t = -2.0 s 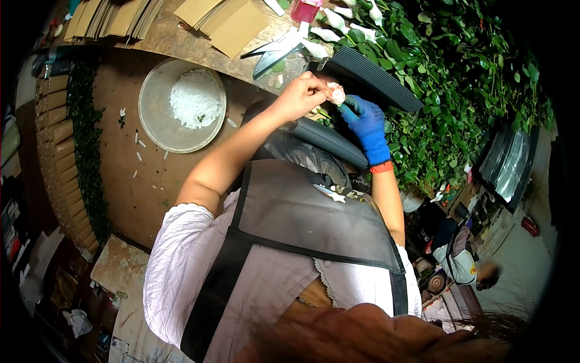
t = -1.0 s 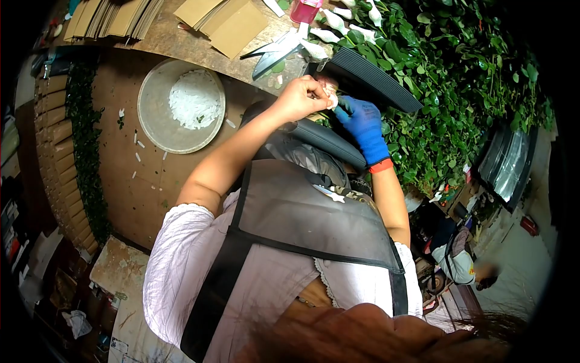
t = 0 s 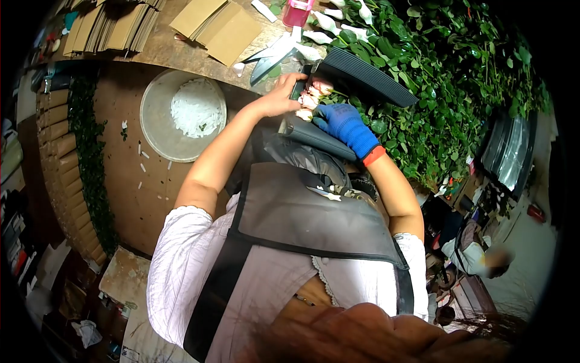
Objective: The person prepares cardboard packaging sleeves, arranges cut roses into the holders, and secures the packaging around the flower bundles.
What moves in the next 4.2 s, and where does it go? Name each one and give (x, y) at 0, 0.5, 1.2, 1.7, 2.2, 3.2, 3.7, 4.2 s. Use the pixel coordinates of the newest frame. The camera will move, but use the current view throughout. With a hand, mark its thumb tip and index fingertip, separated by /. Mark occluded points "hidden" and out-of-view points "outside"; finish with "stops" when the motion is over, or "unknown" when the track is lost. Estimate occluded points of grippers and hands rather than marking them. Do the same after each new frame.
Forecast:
pink rose: (310, 101) (311, 101) (314, 96) (314, 94) (313, 95) (316, 87) (317, 93) (317, 93)
left hand: (300, 108)/(304, 76) (307, 120)/(304, 78) (311, 111)/(308, 83) (314, 103)/(312, 88) (313, 100)/(304, 75) (316, 92)/(311, 83) (305, 81)/(293, 63) unknown
right hand: (316, 121)/(320, 115) (322, 112)/(327, 107) (321, 101)/(327, 97) (323, 104)/(327, 98) (323, 95)/(328, 89) (330, 99)/(331, 88) (338, 101)/(341, 84) (342, 122)/(347, 101)

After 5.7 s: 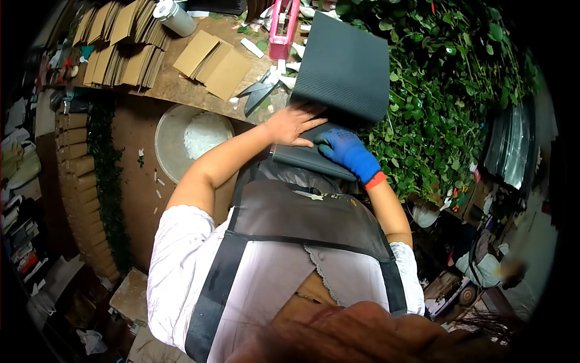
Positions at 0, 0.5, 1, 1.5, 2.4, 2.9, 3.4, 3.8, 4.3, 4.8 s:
black corrugated sheet: (337, 91) (324, 89) (331, 82) (334, 87) (340, 98) stops
brown cardboard card: (229, 75) (229, 75) (225, 71) (295, 133) (304, 136) (318, 124) stops
pair of leafy roses: hidden hidden hidden hidden hidden hidden hidden (418, 67) (425, 89) (383, 124)
left hand: (311, 142)/(325, 118) (310, 148)/(321, 120) (313, 145)/(322, 121) (309, 140)/(320, 122) (294, 129)/(299, 120) (304, 131)/(306, 126) (300, 130)/(306, 126) (301, 130)/(305, 125) (300, 134)/(303, 128) (301, 144)/(308, 115)
right hand: (321, 150)/(319, 142) (291, 99)/(291, 73) (222, 94)/(224, 74) (317, 137)/(304, 114) (310, 125)/(320, 131) (387, 86)/(397, 71) (417, 88)/(418, 82) (443, 99)/(443, 84) (450, 139)/(452, 121) (410, 171)/(408, 157)

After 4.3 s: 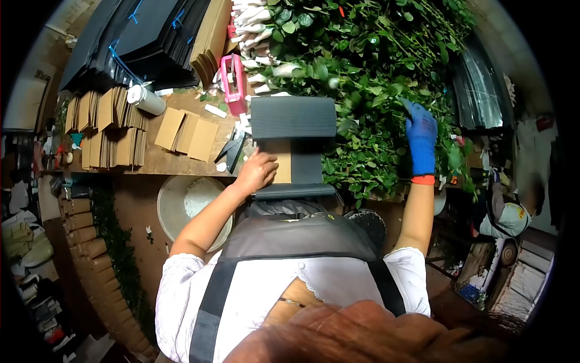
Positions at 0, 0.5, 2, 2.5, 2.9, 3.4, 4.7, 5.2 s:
pair of leafy roses: (362, 86) (337, 135) (335, 170) (327, 178) stops
long-stemmed rose: hidden hidden hidden hidden (346, 103) (346, 84) (339, 161) hidden
long-stemmed rose: hidden hidden hidden hidden hidden hidden (360, 89) (336, 157)
left hand: (274, 172)/(276, 166) (278, 180)/(275, 153) (278, 182)/(278, 155) (278, 185)/(280, 162) (277, 185)/(282, 164) (276, 173)/(280, 165) (275, 163)/(275, 154) (274, 163)/(264, 144)
right hand: (405, 118)/(399, 101) (377, 163)/(371, 152) (374, 174)/(364, 164) (361, 174)/(358, 163) (347, 104)/(348, 97) (383, 103)/(377, 86) (387, 104)/(387, 93) (376, 161)/(371, 151)

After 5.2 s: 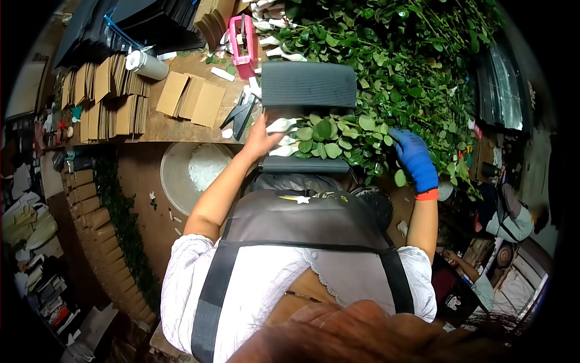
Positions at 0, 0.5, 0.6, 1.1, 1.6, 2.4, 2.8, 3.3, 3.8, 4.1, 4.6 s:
long-stemmed rose: hidden (361, 73) (361, 73) (382, 69) (346, 131) (290, 113) (291, 113) (292, 113) (290, 114) stops
white mesh bud sleeve: hidden hidden hidden (305, 61) (276, 130) (281, 112) (235, 122) (261, 120) (257, 114) (242, 134) hidden
left hand: (285, 132)/(275, 111) (288, 132)/(280, 123) (287, 132)/(280, 123) (286, 132)/(282, 122) (287, 132)/(281, 119) (280, 115)/(273, 114) (247, 121)/(247, 128) (269, 113)/(272, 121) (267, 109)/(265, 115) (241, 117)/(237, 120) (264, 125)/(265, 130)
right hand: (395, 141)/(390, 129) (391, 122)/(387, 112) (390, 107)/(388, 97) (420, 91)/(421, 85) (390, 131)/(391, 121) (298, 119)/(311, 118) (302, 120)/(311, 118) (300, 121)/(308, 119) (301, 120)/(308, 119) (301, 126)/(308, 117) (300, 127)/(309, 119)

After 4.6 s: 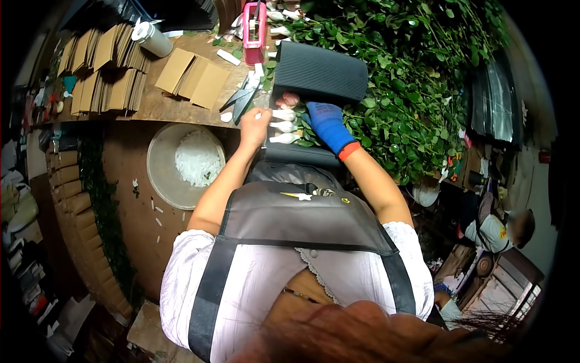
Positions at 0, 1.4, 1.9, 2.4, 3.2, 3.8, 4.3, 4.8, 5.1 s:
black corrugated sheet: (321, 79) (321, 79) (321, 79) (321, 79) (321, 79) (321, 79) (321, 79) (314, 76) (336, 67)
pair of leafy roses: (308, 137) (294, 133) stops
bunch of white mesh sleeves: (283, 125) (262, 147) (198, 152) hidden hidden hidden hidden hidden hidden
left hand: (268, 110)/(267, 117) (265, 128)/(266, 132) (270, 135)/(258, 117) (286, 142)/(275, 108) (288, 125)/(278, 113) (292, 114)/(282, 102) (288, 117)/(282, 105) (289, 115)/(284, 101) (287, 114)/(286, 103)
right hand: (303, 117)/(311, 110) (298, 138)/(305, 136) (295, 137)/(302, 137) (294, 130)/(299, 125) (299, 125)/(302, 117) (302, 120)/(303, 110) (303, 117)/(299, 102) (355, 83)/(356, 66) (388, 104)/(380, 96)

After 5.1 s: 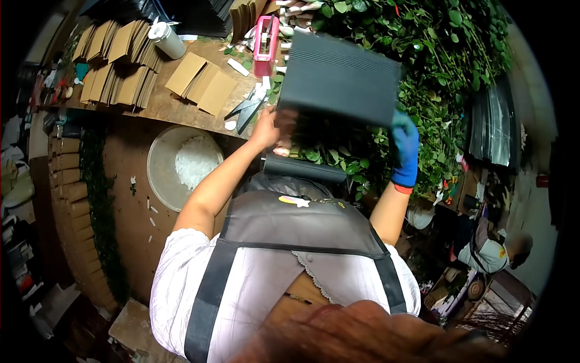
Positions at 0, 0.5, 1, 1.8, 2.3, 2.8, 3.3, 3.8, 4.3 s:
black corrugated sheet: (340, 86) (309, 151) (313, 138) (317, 125) (320, 137) (318, 131) stops
brown cardboard card: (216, 93) (216, 93) (216, 93) (217, 96) (303, 135) (295, 134) (307, 131) (310, 123) (310, 123)
long-stemmed rose: hidden hidden hidden hidden hidden hidden (379, 91) (387, 79) (356, 163)
left hand: (289, 128)/(289, 117) (285, 139)/(288, 126) (294, 150)/(315, 130) (300, 146)/(309, 127) (294, 146)/(300, 131) (272, 119)/(269, 107) (291, 145)/(292, 141) (289, 147)/(289, 142) (287, 155)/(292, 141)
right hand: (386, 125)/(379, 116) (314, 157)/(314, 129) (292, 172)/(291, 154) (244, 105)/(233, 83) (311, 136)/(312, 138) (303, 135)/(312, 142) (325, 124)/(326, 124) (406, 96)/(408, 90) (382, 165)/(380, 156)

